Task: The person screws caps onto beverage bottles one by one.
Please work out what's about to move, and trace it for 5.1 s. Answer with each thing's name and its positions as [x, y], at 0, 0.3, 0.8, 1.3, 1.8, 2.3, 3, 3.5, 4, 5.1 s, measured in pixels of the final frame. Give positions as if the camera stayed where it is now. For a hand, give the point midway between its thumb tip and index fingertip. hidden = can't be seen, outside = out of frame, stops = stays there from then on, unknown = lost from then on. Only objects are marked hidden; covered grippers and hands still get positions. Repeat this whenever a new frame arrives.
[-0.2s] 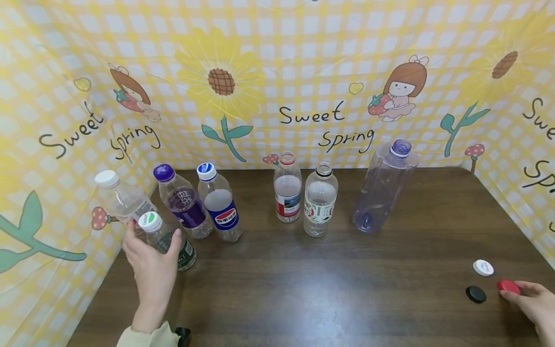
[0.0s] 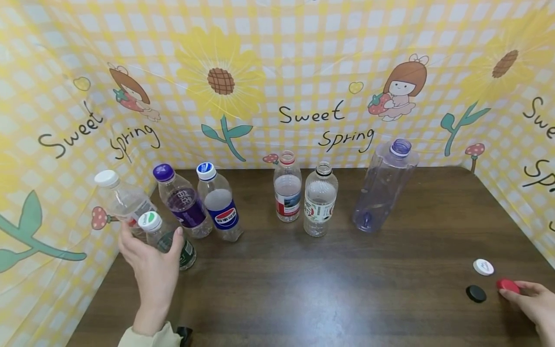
red bottle cap: [508, 286] [508, 281] [508, 270] [480, 246] [443, 235] [424, 232] [393, 218] [368, 206] [345, 197] [323, 199]
red-label water bottle: [288, 190] [288, 190] [288, 190] [288, 190] [288, 190] [287, 189] [283, 201] [289, 220] [313, 233] [315, 234]
left hand: [147, 224] [149, 224] [196, 231] [256, 212] [268, 186] [272, 179] [271, 190] [279, 210] [304, 224] [307, 224]

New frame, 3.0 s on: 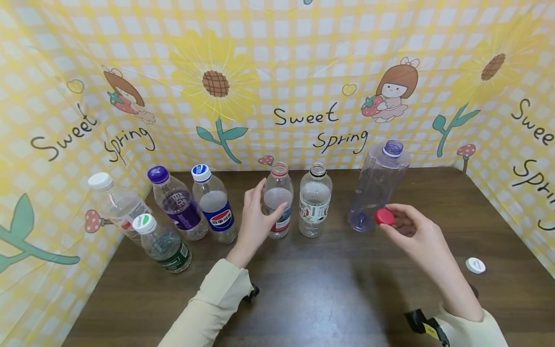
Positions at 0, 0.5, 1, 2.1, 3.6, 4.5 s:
red bottle cap: [385, 217] [359, 205] [335, 196] [316, 200] stops
red-label water bottle: [278, 202] [285, 221] [308, 234] stops
left hand: [267, 191] [274, 211] [299, 224] stops
right hand: [372, 217] [347, 206] [324, 197] [307, 199] stops

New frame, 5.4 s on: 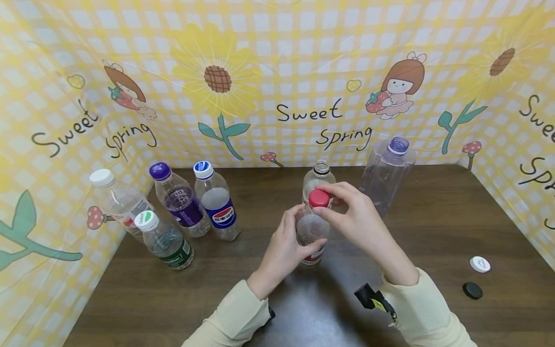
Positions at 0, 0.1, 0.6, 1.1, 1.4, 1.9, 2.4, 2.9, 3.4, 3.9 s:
red bottle cap: [318, 199] [319, 198] [319, 199] [318, 198] [319, 198] [318, 198] [301, 190] [274, 176] [267, 166] [261, 164]
red-label water bottle: [312, 230] [313, 230] [312, 231] [313, 230] [313, 231] [313, 231] [301, 225] [277, 211] [269, 200] [264, 197]
left hand: [305, 222] [305, 223] [305, 223] [305, 222] [305, 222] [305, 222] [291, 214] [267, 201] [258, 191] [253, 188]
right hand: [307, 198] [307, 199] [307, 200] [306, 199] [306, 198] [308, 196] [344, 197] [409, 217] [461, 239] [474, 250]

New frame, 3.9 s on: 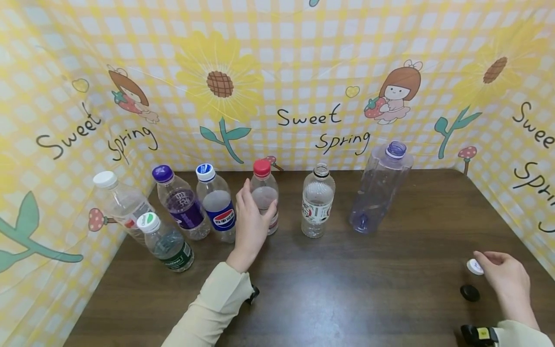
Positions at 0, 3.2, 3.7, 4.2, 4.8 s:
black bottle cap: [470, 293] hidden [458, 250] [427, 220] [384, 211]
clear bottle with pale patterned label: [317, 201] [312, 204] [304, 209] [310, 224] [311, 235]
left hand: [253, 190] [301, 194] [294, 199] [299, 212] [301, 222]

